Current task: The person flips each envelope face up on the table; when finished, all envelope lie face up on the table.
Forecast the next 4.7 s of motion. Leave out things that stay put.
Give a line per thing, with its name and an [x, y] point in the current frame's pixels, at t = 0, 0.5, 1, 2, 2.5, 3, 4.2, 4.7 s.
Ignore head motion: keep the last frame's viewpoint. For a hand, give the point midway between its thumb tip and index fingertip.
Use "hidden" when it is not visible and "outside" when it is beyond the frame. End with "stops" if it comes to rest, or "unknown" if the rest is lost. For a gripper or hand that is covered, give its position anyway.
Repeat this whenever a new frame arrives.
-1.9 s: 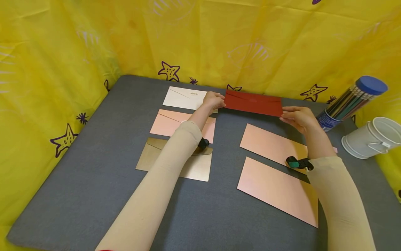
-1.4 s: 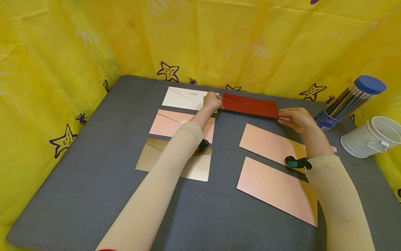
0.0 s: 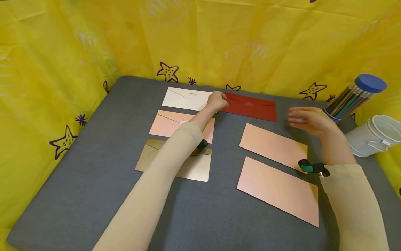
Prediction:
peach-pink envelope: [273, 147] [273, 147] [273, 147] [275, 146] [278, 138] [279, 128] [268, 122] [261, 125]
left hand: [226, 102] [241, 116] [246, 131] [246, 131] [245, 127] [243, 118] [233, 113] [227, 115]
right hand: [291, 110] [306, 129] [311, 143] [309, 153] [313, 144] [317, 137] [306, 128] [298, 131]

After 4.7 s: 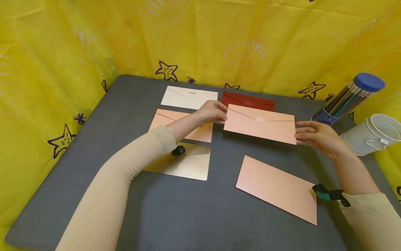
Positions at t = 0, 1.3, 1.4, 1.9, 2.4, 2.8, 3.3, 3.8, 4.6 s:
peach-pink envelope: [260, 124] [249, 130] [249, 130] [251, 132] stops
pink envelope: [276, 188] [276, 188] [276, 188] [276, 188] [276, 188] [276, 188] [276, 188] [277, 188] [268, 166]
left hand: [226, 114] [217, 121] [217, 121] [219, 120] [245, 134] [257, 156] [253, 167] [248, 167] [238, 150]
right hand: [297, 130] [279, 132] [279, 132] [282, 132] [281, 144] [283, 155] [283, 164] [283, 170] [292, 162]

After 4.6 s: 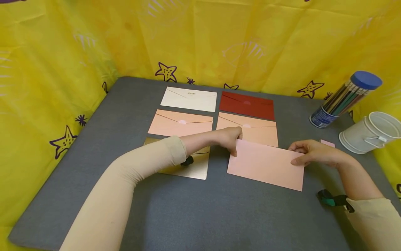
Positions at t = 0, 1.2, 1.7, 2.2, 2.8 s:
pink envelope: [266, 165] [255, 130] [257, 126] [254, 128] hidden
left hand: [236, 150] [219, 124] stops
right hand: [290, 161] [292, 140] [294, 138] [292, 137] unknown

